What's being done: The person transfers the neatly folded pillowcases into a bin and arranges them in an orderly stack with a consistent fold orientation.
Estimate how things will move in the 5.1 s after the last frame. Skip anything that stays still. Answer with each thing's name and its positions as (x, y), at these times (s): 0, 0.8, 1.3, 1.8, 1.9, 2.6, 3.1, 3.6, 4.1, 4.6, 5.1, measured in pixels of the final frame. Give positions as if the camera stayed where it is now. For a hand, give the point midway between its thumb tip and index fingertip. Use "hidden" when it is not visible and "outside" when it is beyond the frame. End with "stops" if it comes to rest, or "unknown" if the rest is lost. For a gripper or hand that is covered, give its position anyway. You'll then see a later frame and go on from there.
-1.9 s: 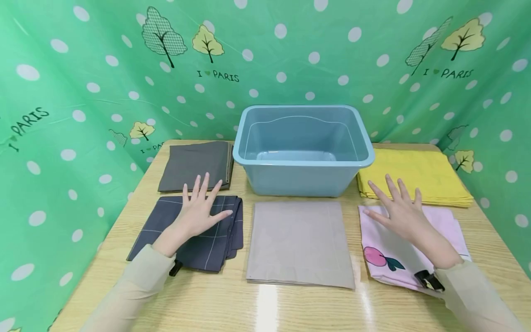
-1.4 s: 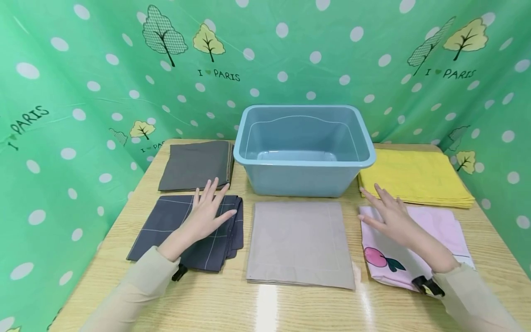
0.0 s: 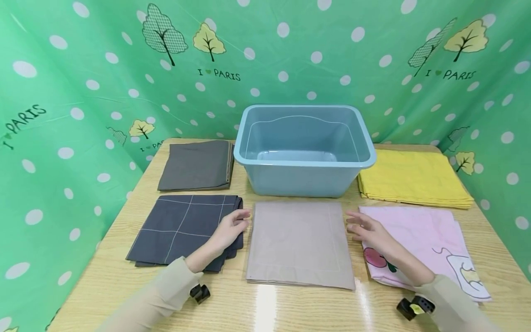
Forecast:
folded beige pillowcase: (300, 243) (300, 243) (301, 244) (301, 242) (301, 241) (301, 234) (303, 227) (304, 222) (307, 215) (308, 202) (309, 187)
left hand: (246, 217) (252, 224) (255, 227) (255, 223) (254, 222) (250, 215) (249, 213) (247, 210) (245, 201) (246, 189) (247, 171)
right hand: (347, 219) (342, 223) (334, 227) (335, 224) (336, 223) (340, 216) (344, 212) (349, 208) (355, 199) (357, 185) (356, 166)

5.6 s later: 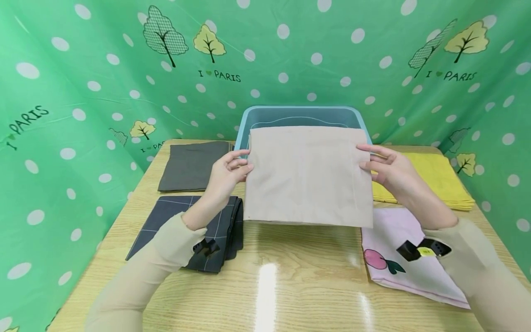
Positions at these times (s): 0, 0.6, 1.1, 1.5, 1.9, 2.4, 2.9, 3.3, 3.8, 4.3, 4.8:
folded beige pillowcase: (309, 174) (307, 163) (308, 152) (310, 146) (309, 140) (307, 134) (306, 131) (305, 131) (306, 132) (306, 135) (299, 153)
left hand: (248, 157) (249, 145) (252, 133) (254, 127) (255, 120) (254, 116) stops
right hand: (354, 154) (352, 140) (350, 130) (351, 124) (348, 117) (346, 112) stops

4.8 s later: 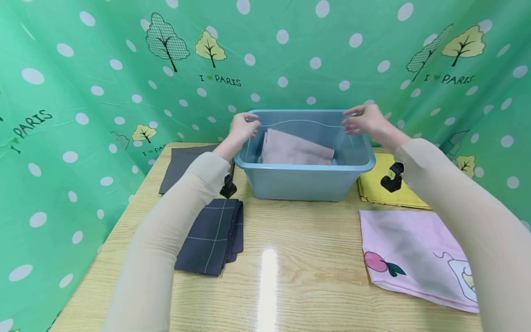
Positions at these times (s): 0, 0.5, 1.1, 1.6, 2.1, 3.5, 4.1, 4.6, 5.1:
left hand: (255, 119) (261, 122) (278, 133) (283, 144) (296, 159) (345, 211) (353, 222) (359, 228) (362, 233)
right hand: (344, 116) (341, 123) (345, 135) (355, 147) (372, 162) (435, 210) (452, 222) (461, 228) (467, 231)

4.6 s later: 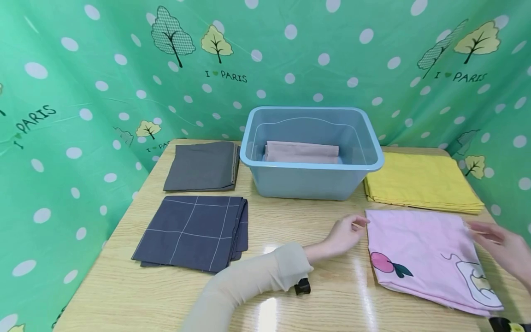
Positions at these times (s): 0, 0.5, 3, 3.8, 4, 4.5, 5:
folded pink cartoon-print pillowcase: (426, 257) (426, 257) (424, 262) (414, 256) (410, 255) (398, 250) (385, 247)
left hand: (367, 229) (369, 233) (379, 248) (368, 242) (364, 241) (353, 237) (343, 236)
right hand: (471, 229) (476, 233) (461, 245) (458, 237) (456, 236) (443, 233) (427, 227)

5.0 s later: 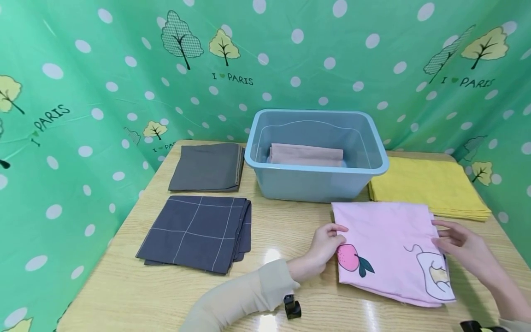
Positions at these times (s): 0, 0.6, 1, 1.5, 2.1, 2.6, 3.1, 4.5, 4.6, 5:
folded pink cartoon-print pillowcase: (388, 251) (370, 246) (359, 242) (348, 240) (340, 237) (337, 235) (334, 231) (330, 201) (329, 198) (328, 189)
left hand: (346, 239) (330, 233) (320, 230) (308, 230) (297, 230) (291, 230) (285, 228) (276, 197) (275, 193) (273, 182)
right hand: (432, 232) (413, 227) (401, 223) (392, 220) (386, 219) (385, 219) (387, 219) (385, 188) (384, 184) (381, 173)

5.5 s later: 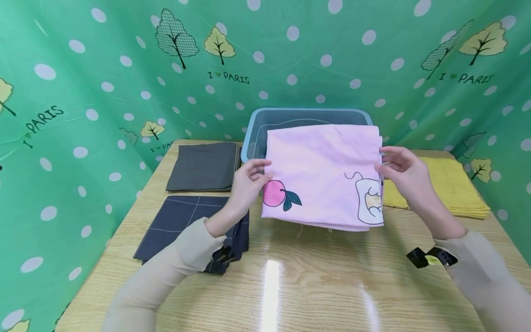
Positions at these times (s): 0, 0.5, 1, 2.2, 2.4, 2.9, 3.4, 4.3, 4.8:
folded pink cartoon-print pillowcase: (323, 175) (321, 162) (320, 152) (317, 130) (317, 128) (316, 129) (314, 133) (314, 137) (307, 153)
left hand: (269, 168) (269, 153) (269, 141) (268, 117) (269, 115) (269, 115) (269, 121) (269, 126) (274, 130)
right hand: (377, 157) (375, 143) (371, 132) (362, 109) (360, 107) (358, 107) (354, 112) (352, 118) (353, 124)

